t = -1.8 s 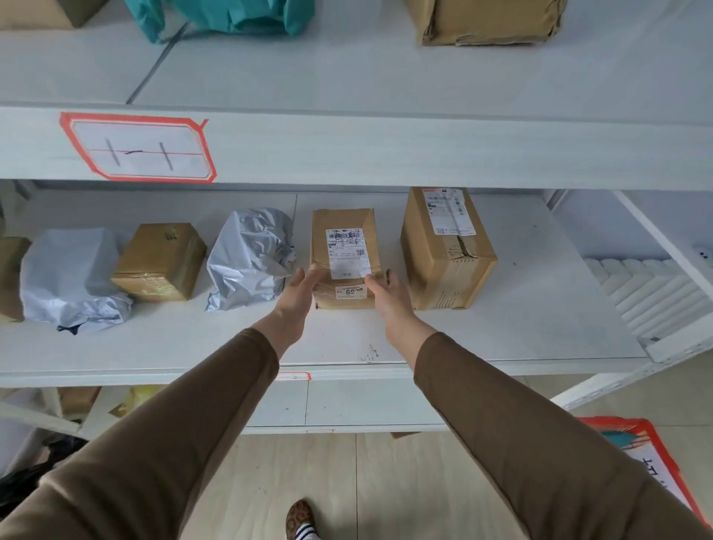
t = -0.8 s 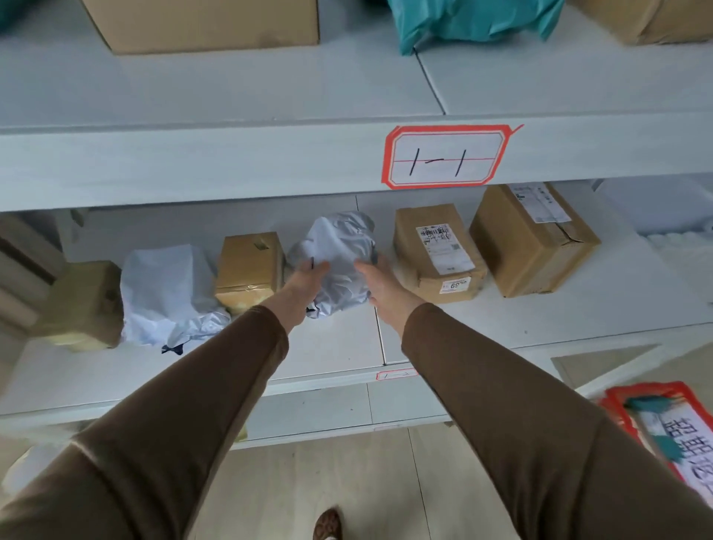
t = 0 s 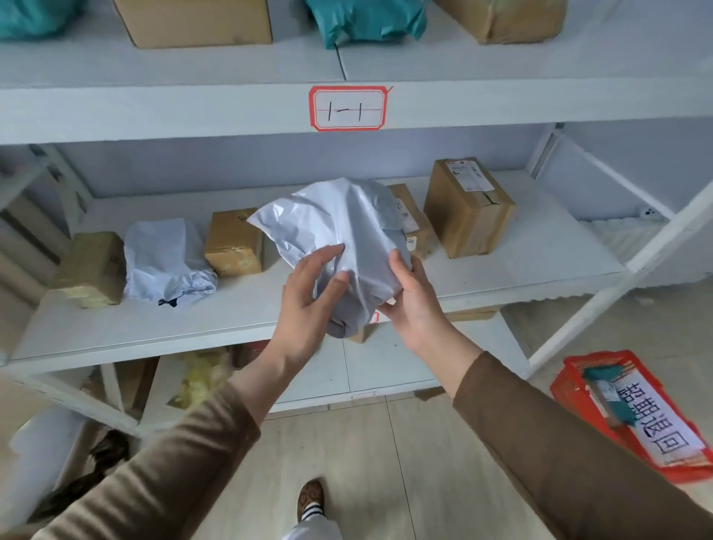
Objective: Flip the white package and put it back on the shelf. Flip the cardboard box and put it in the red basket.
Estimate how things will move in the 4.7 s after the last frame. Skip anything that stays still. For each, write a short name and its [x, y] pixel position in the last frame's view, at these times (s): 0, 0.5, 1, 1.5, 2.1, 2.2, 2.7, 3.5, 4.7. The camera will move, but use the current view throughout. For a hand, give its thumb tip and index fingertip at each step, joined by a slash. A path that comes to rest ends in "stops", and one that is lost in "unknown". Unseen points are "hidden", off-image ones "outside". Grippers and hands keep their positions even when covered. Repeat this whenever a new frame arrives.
crumpled white plastic package: [340, 245] [384, 257] [381, 284] [365, 307] [325, 262] [320, 254] [305, 215] [301, 223] [301, 223]
small brown box with black handwriting: [235, 242] [235, 242] [235, 242] [235, 242] [235, 242] [235, 242] [235, 242] [235, 242] [203, 265]
left hand: [343, 268]/[344, 246] [345, 265]/[343, 263] [358, 319]/[341, 238] [345, 314]/[380, 250] [324, 276]/[298, 269] [319, 265]/[309, 264] [307, 229]/[303, 232] [212, 231]/[200, 220] [160, 269]/[223, 270]
right hand: [388, 251]/[386, 249] [398, 294]/[387, 292] [407, 292]/[392, 301] [397, 307]/[400, 267] [340, 268]/[353, 274] [330, 258]/[343, 267] [319, 229]/[320, 233] [237, 228]/[246, 208] [160, 300]/[205, 246]

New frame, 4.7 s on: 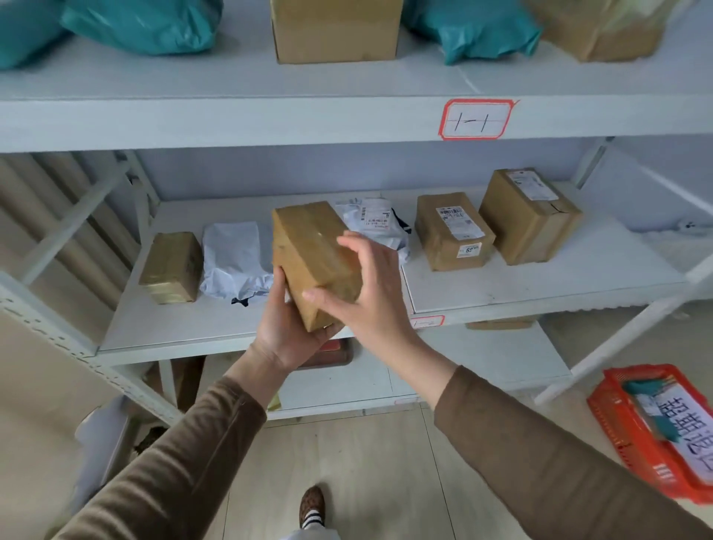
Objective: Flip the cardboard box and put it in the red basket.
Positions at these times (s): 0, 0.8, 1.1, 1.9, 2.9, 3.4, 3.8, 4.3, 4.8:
small brown box with black handwriting: [316, 263] [355, 267] [323, 287] [331, 267] [434, 267] [563, 295] [649, 317] outside outside
left hand: [278, 266]/[330, 269] [336, 319]/[306, 244] [299, 310]/[292, 268] [321, 295]/[305, 267] [411, 272]/[400, 255] [538, 301]/[520, 298] [617, 322]/[605, 313] outside outside
right hand: [306, 292]/[336, 244] [433, 257]/[383, 259] [403, 253]/[361, 265] [364, 283]/[362, 266] [455, 285]/[456, 266] [592, 320]/[587, 312] [690, 346]/[681, 340] outside outside

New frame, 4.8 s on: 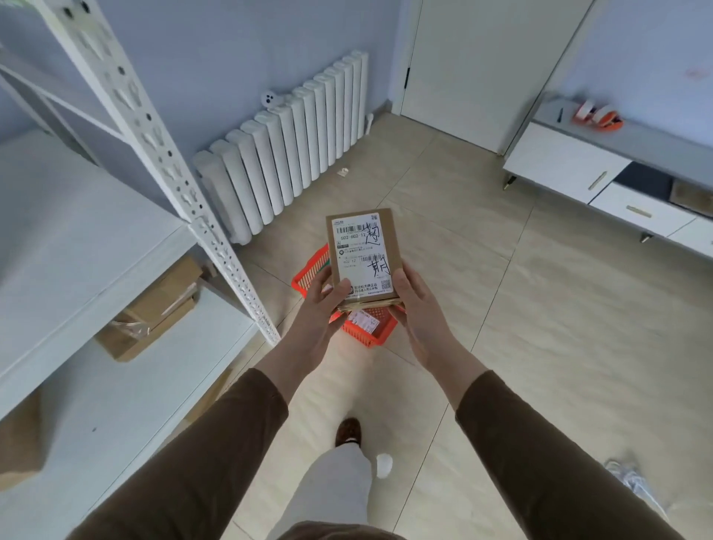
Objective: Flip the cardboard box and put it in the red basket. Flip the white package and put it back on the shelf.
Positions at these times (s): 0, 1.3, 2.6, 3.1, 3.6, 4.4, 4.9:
small brown box with black handwriting: [364, 258] [393, 243] [377, 300] [382, 291] [379, 295] [379, 295] hidden
left hand: [355, 284]/[344, 263] [393, 256]/[384, 257] [382, 311]/[366, 307] [384, 302]/[369, 301] [362, 256]/[346, 258] outside outside
right hand: [392, 272]/[389, 261] [409, 238]/[403, 247] [392, 298]/[387, 295] [387, 285]/[384, 288] [368, 222]/[359, 221] outside outside

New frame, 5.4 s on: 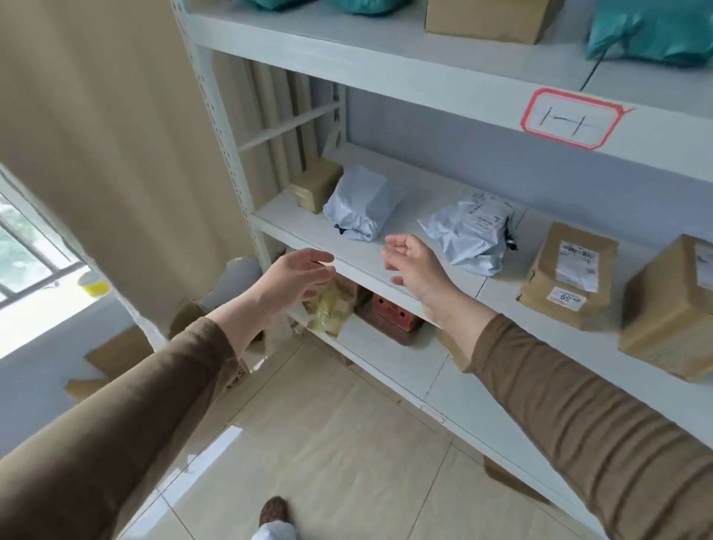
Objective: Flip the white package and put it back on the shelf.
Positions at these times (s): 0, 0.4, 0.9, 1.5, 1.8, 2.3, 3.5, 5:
white plastic package with black corner: [362, 202] [362, 202] [362, 202] [356, 206] [357, 209] [343, 204] [356, 198] [358, 151]
left hand: [334, 270]/[333, 259] [306, 217]/[309, 213] [332, 185]/[324, 178] [347, 195]/[351, 191] [346, 190]/[345, 189] [336, 196]/[363, 224] [327, 219]/[336, 180] [341, 192]/[341, 175]
right hand: [385, 250]/[386, 242] [354, 210]/[367, 213] [376, 191]/[385, 202] [360, 189]/[376, 208] [368, 206]/[389, 214] [356, 164]/[363, 164] [372, 220]/[394, 226] [360, 202]/[363, 220]

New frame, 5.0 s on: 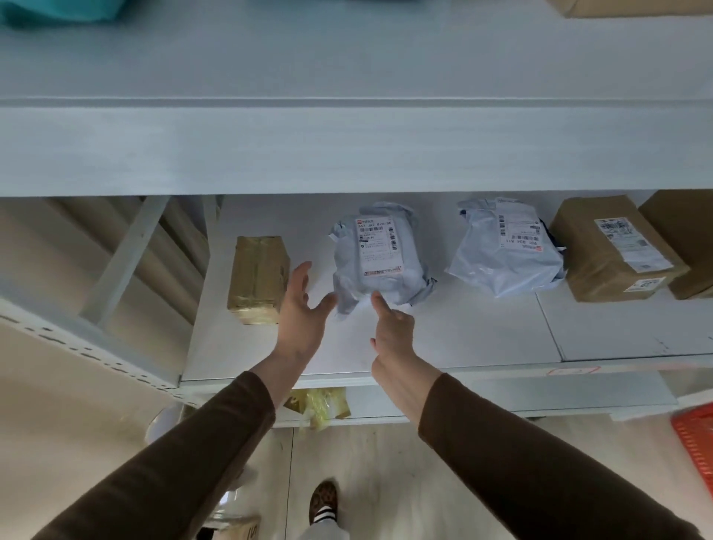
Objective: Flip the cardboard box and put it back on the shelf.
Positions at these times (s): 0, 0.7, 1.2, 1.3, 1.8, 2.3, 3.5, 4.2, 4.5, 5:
narrow yellow-taped cardboard box: [258, 278] [264, 277] [343, 265] [363, 277] [397, 294] [407, 297] [405, 309] [261, 272] [261, 265] [263, 261]
left hand: [337, 293]/[312, 263] [255, 296]/[251, 278] [332, 296]/[322, 280] [356, 293]/[345, 285] [373, 325]/[411, 304] [387, 341]/[396, 305] [416, 383]/[381, 299] [270, 305]/[251, 275] [271, 293]/[253, 269] [269, 284]/[252, 258]
right hand: [372, 292]/[381, 309] [264, 301]/[277, 284] [363, 286]/[376, 271] [389, 285]/[396, 282] [428, 360]/[421, 345] [453, 353]/[454, 310] [432, 326]/[420, 316] [286, 300]/[275, 293] [272, 301]/[267, 285] [284, 295]/[283, 266]

